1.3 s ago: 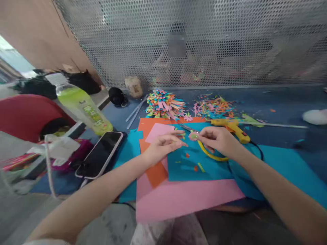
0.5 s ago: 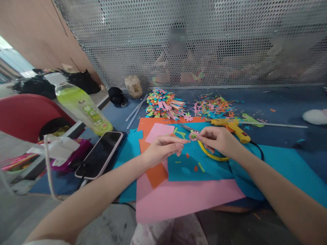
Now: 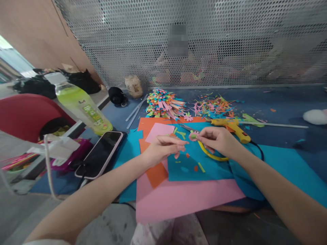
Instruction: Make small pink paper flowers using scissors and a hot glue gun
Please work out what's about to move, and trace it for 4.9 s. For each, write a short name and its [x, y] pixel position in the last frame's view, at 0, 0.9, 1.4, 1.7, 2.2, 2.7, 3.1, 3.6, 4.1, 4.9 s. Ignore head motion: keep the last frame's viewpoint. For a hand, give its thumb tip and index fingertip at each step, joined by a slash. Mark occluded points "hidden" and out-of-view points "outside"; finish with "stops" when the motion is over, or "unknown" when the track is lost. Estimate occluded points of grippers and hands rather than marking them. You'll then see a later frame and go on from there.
left hand: [186, 147]/[185, 143] [180, 140]/[179, 147] [182, 142]/[185, 141] [185, 145]/[187, 140] [186, 149]/[188, 138] [185, 147]/[186, 140] [186, 147]/[185, 146] [190, 157]/[196, 154] outside [237, 214]/[236, 192]

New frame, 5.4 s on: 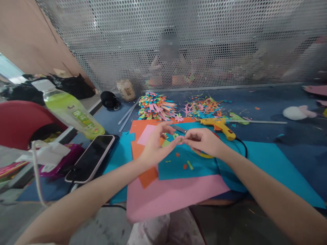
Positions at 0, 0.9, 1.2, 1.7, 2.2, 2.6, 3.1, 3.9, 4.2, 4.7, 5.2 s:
small pink paper flower with green center: [180, 140] [179, 142] [179, 143] [179, 141] [180, 140] [181, 140] [180, 143] [179, 149] [179, 150] [179, 148] [185, 133]
left hand: [179, 138]/[173, 125] [176, 143]/[174, 129] [176, 143]/[173, 128] [171, 137]/[174, 123] [171, 136]/[175, 125] [172, 135]/[175, 129] [163, 135]/[169, 123] [178, 144]/[174, 152] [179, 145]/[173, 150] [179, 146]/[173, 148] [175, 156]/[186, 143]
right hand: [178, 142]/[185, 144] [178, 144]/[184, 146] [178, 145]/[185, 146] [180, 141]/[182, 144] [182, 138]/[183, 143] [185, 139]/[181, 143] unknown

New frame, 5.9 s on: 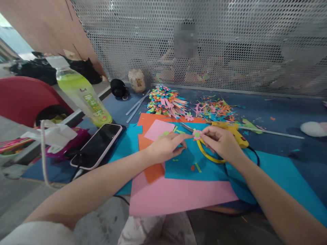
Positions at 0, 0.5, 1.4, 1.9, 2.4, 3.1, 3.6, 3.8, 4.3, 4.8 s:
left hand: [182, 147]/[193, 140] [181, 141]/[186, 136] [203, 176]/[196, 167] [208, 175]/[195, 174] [201, 160]/[188, 158] [201, 164]/[194, 157] [204, 180]/[209, 180] [217, 211]/[207, 205] outside unknown

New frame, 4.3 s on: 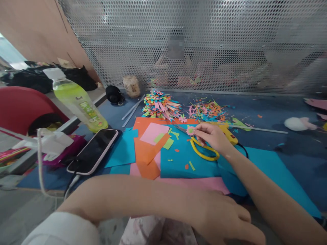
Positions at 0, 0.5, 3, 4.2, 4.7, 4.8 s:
small pink paper flower with green center: [191, 130] [190, 131] [194, 129] [186, 140] stops
right hand: [190, 130]/[196, 135] [190, 131]/[195, 137] [192, 130]/[199, 135] [186, 139]/[190, 142] stops

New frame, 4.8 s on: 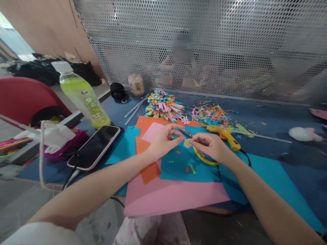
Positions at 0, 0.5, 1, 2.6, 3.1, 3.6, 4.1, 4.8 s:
small pink paper flower with green center: [188, 143] [193, 136] [189, 139] [181, 154] stops
yellow hot glue gun: [225, 133] [225, 133] [225, 133] hidden [208, 119] [207, 118] stops
small green paper strip: [193, 169] [193, 169] hidden [184, 136] [179, 131] stops
left hand: [185, 138]/[183, 130] [188, 144]/[182, 137] [193, 169]/[195, 168] [184, 136]/[180, 132] [180, 132]/[176, 127] [176, 130]/[173, 125] stops
right hand: [188, 143]/[192, 147] [192, 136]/[196, 141] [189, 139]/[195, 143] unknown

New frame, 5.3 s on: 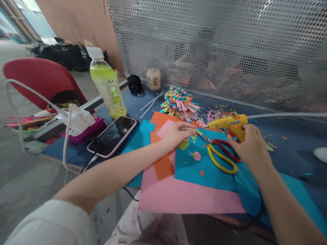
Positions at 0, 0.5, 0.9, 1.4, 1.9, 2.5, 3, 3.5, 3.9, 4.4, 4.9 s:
small pink paper flower with green center: [197, 157] [197, 157] [197, 157] [197, 156] [199, 155] [206, 145] [208, 146] [209, 148] [211, 149] stops
yellow hot glue gun: [232, 124] [233, 137] [237, 140] stops
small green paper strip: [199, 132] [202, 135] [201, 133] [202, 134] [203, 132] [208, 138] [209, 142] [209, 145] [209, 146] hidden hidden
left hand: [200, 132]/[195, 129] [203, 133]/[197, 130] [203, 133]/[197, 130] [201, 133]/[197, 130] [203, 132]/[198, 128] [207, 136]/[203, 132] [210, 140]/[205, 136] [209, 144]/[208, 141] [207, 143]/[208, 141] [208, 146]/[210, 146] [205, 149]/[212, 152]
right hand: [227, 134]/[238, 130] [227, 135]/[235, 136] [197, 162]/[198, 152] [197, 158]/[199, 156] [198, 156]/[197, 153] [204, 147]/[207, 142] [208, 146]/[206, 144] [210, 147]/[208, 144] stops

